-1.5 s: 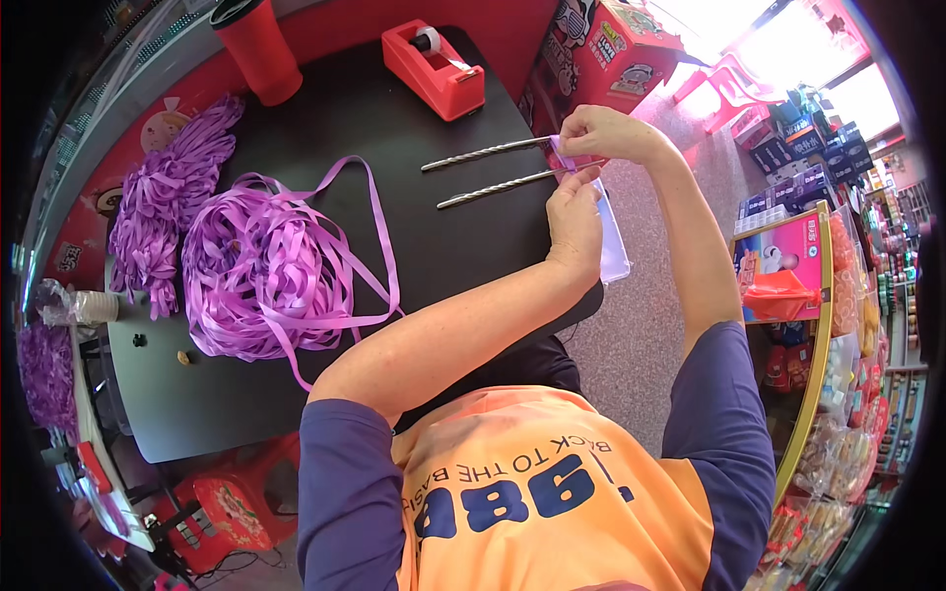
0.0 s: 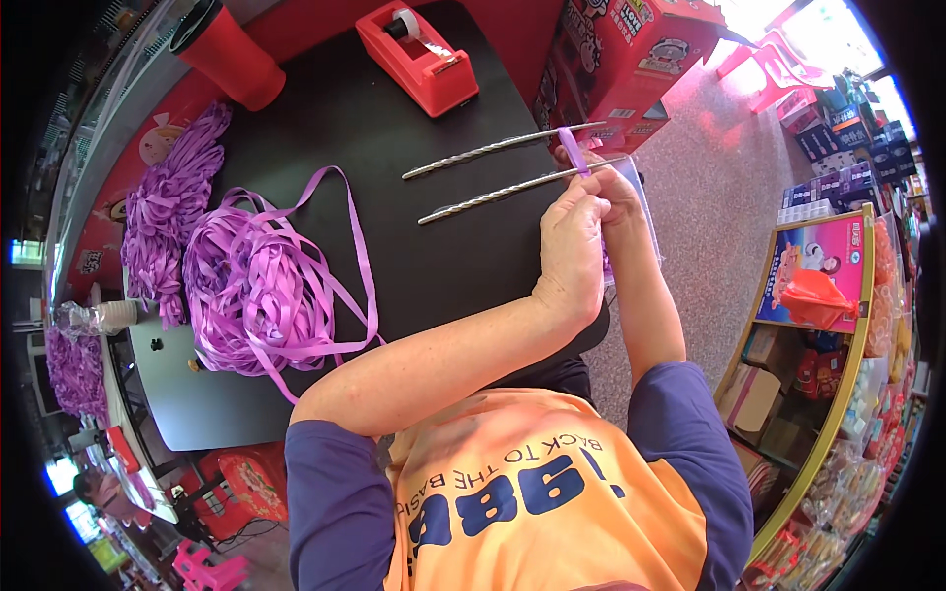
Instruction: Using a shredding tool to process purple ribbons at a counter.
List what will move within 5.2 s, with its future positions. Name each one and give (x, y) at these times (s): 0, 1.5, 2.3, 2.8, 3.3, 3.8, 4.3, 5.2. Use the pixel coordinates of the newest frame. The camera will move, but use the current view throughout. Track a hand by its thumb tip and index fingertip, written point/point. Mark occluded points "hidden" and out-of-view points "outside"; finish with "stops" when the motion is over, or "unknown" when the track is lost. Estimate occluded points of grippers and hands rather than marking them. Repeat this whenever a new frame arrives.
right hand: (580, 151)/(564, 151) (550, 160)/(541, 157) (623, 151)/(613, 151) (586, 148)/(596, 147) (592, 143)/(603, 149) (580, 134)/(588, 145) (606, 98)/(606, 108) (627, 172)/(621, 169)

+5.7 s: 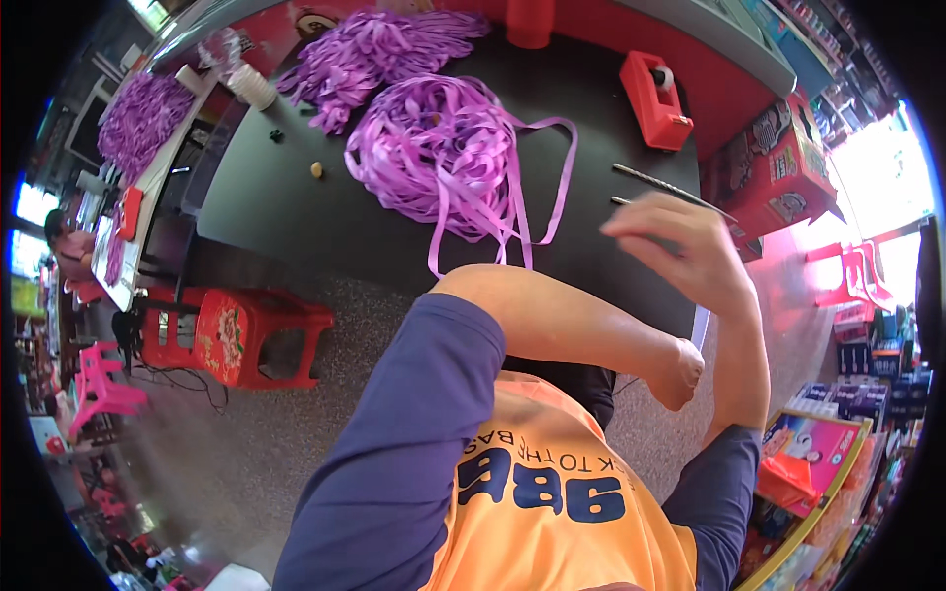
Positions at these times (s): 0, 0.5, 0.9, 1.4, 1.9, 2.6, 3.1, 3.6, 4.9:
purple ribbon: hidden (501, 253) (563, 193) (564, 197) (673, 282) (779, 345) (745, 289) (700, 229) (679, 240)
left hand: (665, 388)/(659, 386) (689, 384)/(693, 386) (591, 414)/(605, 412) (482, 345)/(471, 315) (469, 364)/(464, 330) (762, 354)/(760, 345) (772, 286)/(767, 286) (725, 185)/(724, 180) (706, 199)/(700, 196)
right hand: (631, 239)/(620, 230) (505, 238)/(525, 223) (569, 140)/(571, 140) (480, 105)/(478, 94) (828, 279)/(818, 243) (799, 352)/(799, 333) (770, 295)/(762, 286) (711, 228)/(700, 222) (684, 222)/(681, 212)

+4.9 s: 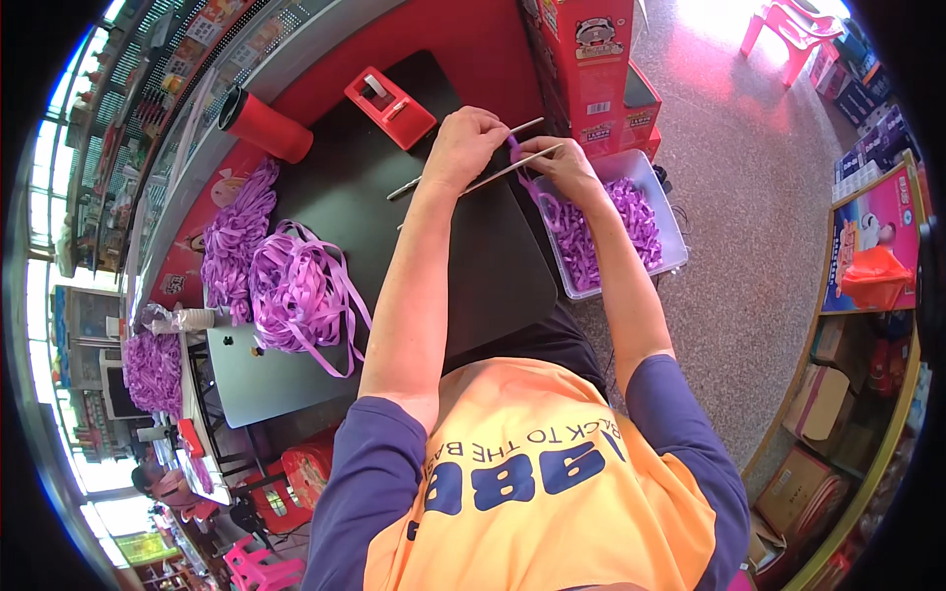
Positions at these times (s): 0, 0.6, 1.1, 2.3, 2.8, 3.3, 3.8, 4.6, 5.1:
purple ribbon: (528, 180) (543, 187) (539, 188) (574, 238) (469, 76) (550, 148) (551, 154) (523, 119) (531, 145)
left hand: (503, 129)/(502, 129) (506, 124)/(501, 118) (501, 125)/(496, 121) (509, 126)/(507, 124) (505, 143)/(506, 137) (510, 145)/(517, 137) (515, 135)/(524, 125) (507, 142)/(512, 132) (505, 144)/(505, 137)
right hand: (523, 159)/(518, 151) (571, 248)/(573, 243) (568, 242)/(575, 239) (645, 386)/(619, 351) outside (530, 102)/(523, 113) (600, 230)/(589, 239) (543, 27)/(499, 62) (532, 99)/(526, 112)

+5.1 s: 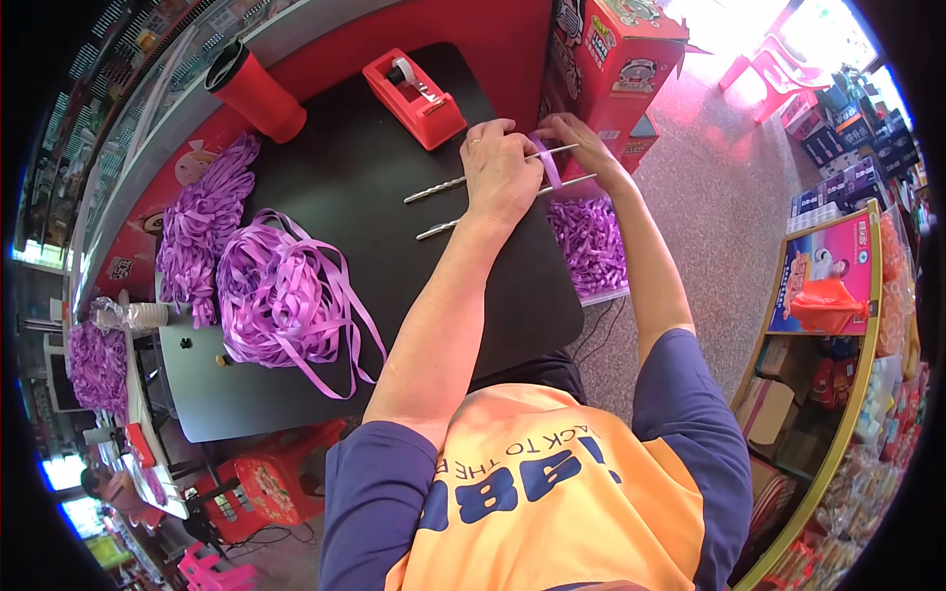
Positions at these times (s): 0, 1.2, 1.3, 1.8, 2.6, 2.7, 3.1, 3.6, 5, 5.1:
purple ribbon: (548, 164) (550, 168) (553, 173) (557, 172) (555, 166) (553, 168) (554, 171) (557, 170) (556, 185) (562, 187)
left hand: (530, 160)/(530, 153) (530, 160)/(534, 150) (529, 159)/(535, 149) (526, 132)/(529, 107) (526, 152)/(537, 147) (516, 155)/(532, 147) (512, 150)/(534, 134) (521, 156)/(556, 138) (537, 153)/(560, 134) (557, 157)/(561, 149)
right hand: (556, 118)/(542, 127) (559, 197)/(545, 180) (572, 220)/(561, 199) (579, 200)/(568, 190) (600, 169)/(568, 189) (595, 173)/(567, 188) (518, 66)/(505, 58) (438, 69)/(450, 77) (545, 104)/(556, 153) (566, 111)/(576, 162)

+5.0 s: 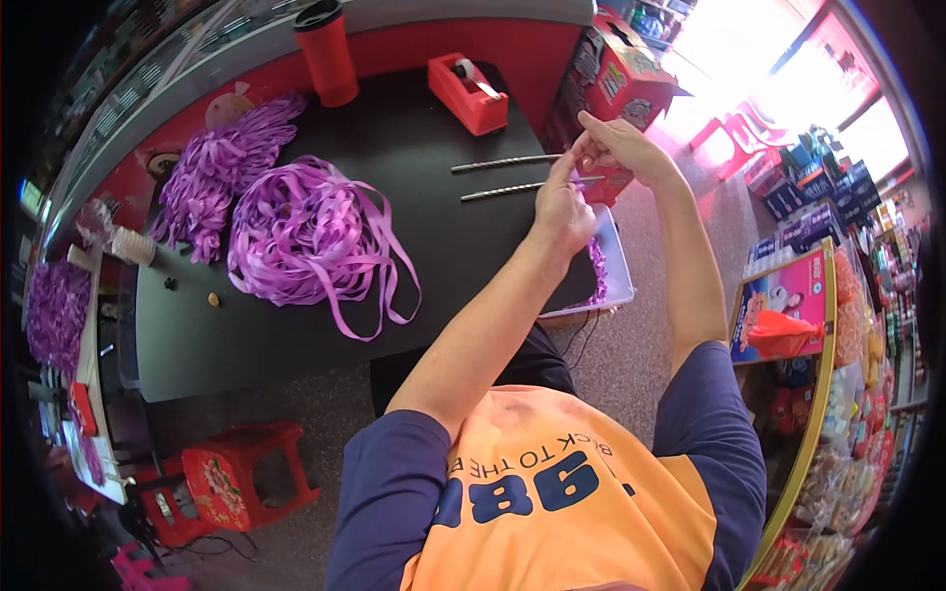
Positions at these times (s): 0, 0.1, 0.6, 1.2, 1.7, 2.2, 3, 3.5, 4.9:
left hand: (568, 150)/(583, 141) (582, 156)/(582, 153) (588, 164)/(582, 155) (589, 168)/(586, 164) (581, 162)/(584, 157) unknown
right hand: (580, 114)/(578, 156) (596, 121)/(592, 165) (604, 134)/(594, 174) (622, 153)/(599, 173) (608, 176)/(599, 174) (570, 157)/(573, 165) (577, 166)/(589, 173) (563, 184)/(544, 181) (581, 169)/(575, 173)

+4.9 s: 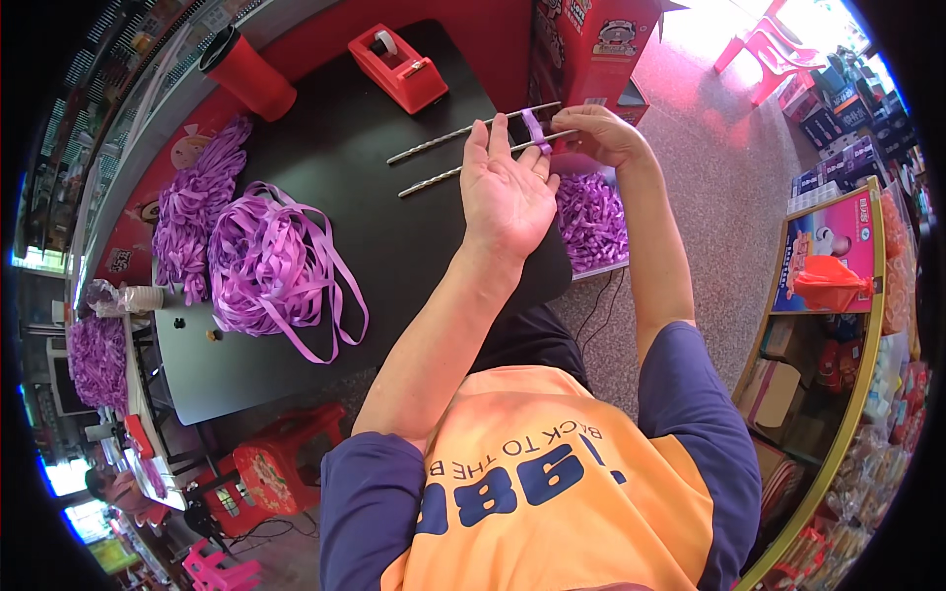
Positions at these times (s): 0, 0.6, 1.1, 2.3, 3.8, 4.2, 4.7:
purple ribbon: hidden hidden hidden hidden hidden (269, 232) (257, 268)
right hand: (557, 118)/(552, 123) (521, 135)/(514, 135) (537, 119)/(553, 115) (535, 115)/(547, 126) (298, 190)/(288, 184) (273, 226)/(268, 218) (245, 261)/(246, 248)

